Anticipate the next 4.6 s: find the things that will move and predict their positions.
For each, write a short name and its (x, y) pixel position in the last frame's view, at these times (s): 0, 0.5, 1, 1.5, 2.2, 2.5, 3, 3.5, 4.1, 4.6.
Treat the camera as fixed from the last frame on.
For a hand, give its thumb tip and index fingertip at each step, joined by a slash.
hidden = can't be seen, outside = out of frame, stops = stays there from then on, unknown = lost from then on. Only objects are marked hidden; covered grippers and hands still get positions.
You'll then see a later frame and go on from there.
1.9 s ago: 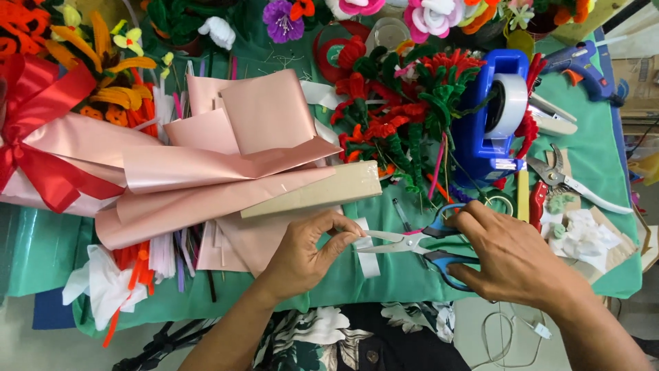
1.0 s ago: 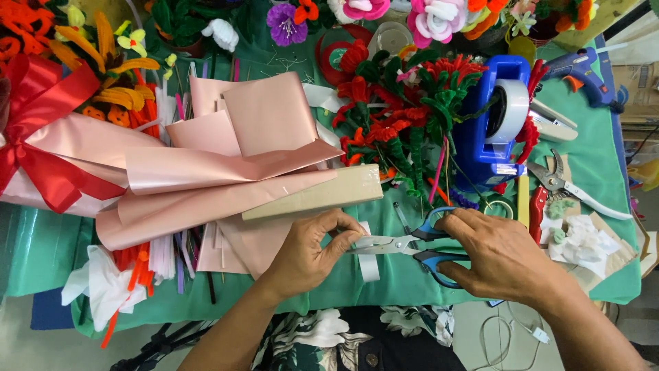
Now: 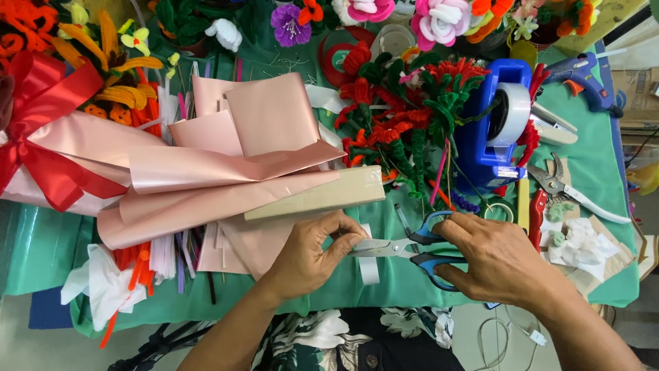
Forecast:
blue-handled scissors: (402, 247) (399, 251) (393, 250) (425, 194) (364, 173) stops
white double-sided tape roll: (367, 260) (366, 260) (364, 282) stops
short strip of white tape: hidden hidden (355, 239) (318, 227) (331, 256) (338, 271) (353, 251) (357, 179) (327, 188) (337, 175)
left hand: (359, 238)/(364, 239) (359, 236)/(364, 240) (344, 230)/(351, 233) (291, 233)/(300, 231) (317, 281)/(305, 259) (319, 294)/(308, 273) (311, 277)/(301, 249) (307, 222)/(288, 195) (278, 215)/(277, 200) (280, 211)/(277, 203)
right hand: (436, 270)/(441, 238) (435, 271)/(444, 247) (426, 283)/(434, 245) (448, 227)/(456, 228) (405, 215)/(395, 212) (342, 246)/(344, 252) (361, 229)/(368, 241) (379, 173)/(375, 181) (353, 182)/(352, 197) (357, 166)/(355, 178)

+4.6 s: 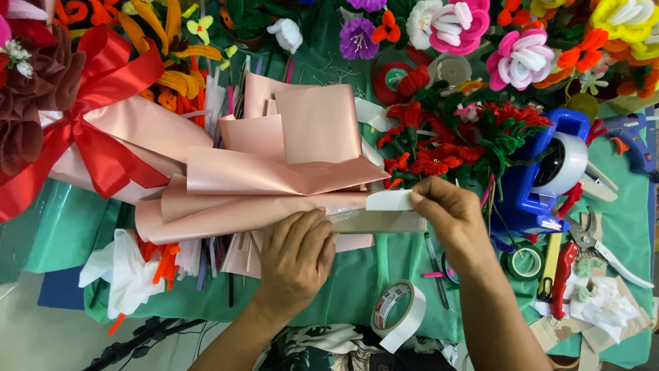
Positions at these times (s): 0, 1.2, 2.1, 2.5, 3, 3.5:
short strip of white tape: (390, 201) (411, 204) (389, 215) (372, 215) (382, 221) (363, 229)
left hand: (335, 232)/(332, 223) (356, 243)/(343, 208) (348, 241)/(336, 231) (341, 241)/(320, 226) (333, 245)/(316, 233) (320, 249)/(311, 237)
right hand: (414, 197)/(409, 207) (438, 199)/(433, 211) (412, 212)/(407, 222) (393, 213)/(392, 217) (410, 220)/(402, 231) (387, 225)/(386, 242)

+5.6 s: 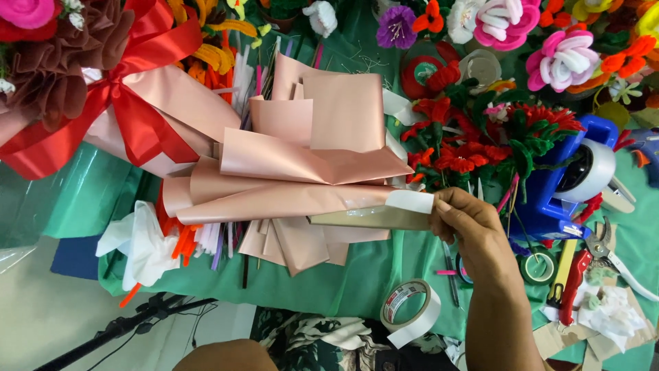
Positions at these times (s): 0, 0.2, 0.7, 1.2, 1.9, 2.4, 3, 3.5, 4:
short strip of white tape: (410, 201) (426, 199) (389, 213) (387, 215) (387, 216) (384, 212) (389, 210) (387, 210) (392, 207)
cardboard bouquet base with pink paper cones: (307, 202) (307, 202) (312, 204) (313, 205) (315, 202) (318, 202) stops
left hand: outside (347, 358)/(353, 323) (342, 247)/(328, 235) (358, 261)/(358, 250) (372, 247)/(371, 225) (379, 245)/(375, 220) (381, 244)/(376, 210) (377, 239)/(374, 209) (378, 234)/(375, 209)
right hand: (441, 206)/(425, 209) (459, 202)/(447, 216) (417, 212)/(415, 234) (416, 212)/(414, 234) (413, 209)/(421, 237) (407, 206)/(410, 233) (405, 208)/(407, 240) (409, 211)/(405, 216) (379, 236)/(380, 202)

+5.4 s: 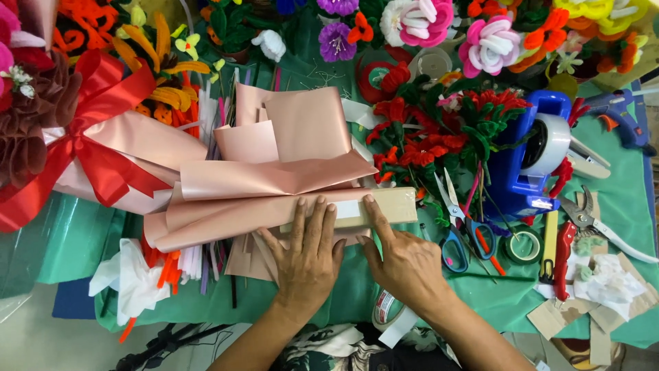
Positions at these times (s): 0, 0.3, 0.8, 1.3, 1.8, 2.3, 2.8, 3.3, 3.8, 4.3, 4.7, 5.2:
left hand: (343, 236)/(332, 204) (355, 236)/(353, 198) (356, 231)/(346, 198) (341, 239)/(325, 201) (337, 236)/(326, 203) (351, 233)/(341, 202) (352, 212)/(351, 208) (351, 211)/(352, 206) (352, 209)/(352, 208) (352, 208)/(353, 208) (353, 210)/(351, 210) (351, 208)/(349, 213)
right hand: (364, 236)/(371, 196) (363, 239)/(371, 196) (398, 219)/(394, 202) (383, 217)/(374, 202) (361, 224)/(356, 197) (375, 224)/(384, 180) (378, 224)/(379, 180) stops

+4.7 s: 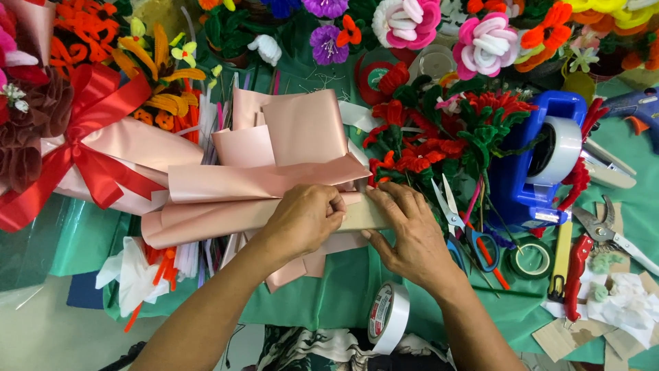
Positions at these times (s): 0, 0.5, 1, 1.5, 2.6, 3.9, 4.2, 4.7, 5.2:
left hand: (340, 216)/(339, 217) (338, 214)/(336, 220) (336, 214)/(333, 220) (339, 215)/(335, 222) (336, 215)/(332, 221) (335, 217)/(330, 219) (335, 217)/(330, 219) (332, 217)/(326, 223) (332, 216)/(325, 222)
right hand: (365, 230)/(365, 188) (366, 231)/(365, 189) (367, 229)/(365, 188) (366, 230)/(365, 189) (366, 228)/(365, 186) (365, 232)/(364, 190) (355, 222)/(360, 189) (347, 226)/(354, 194) (352, 225)/(353, 197)

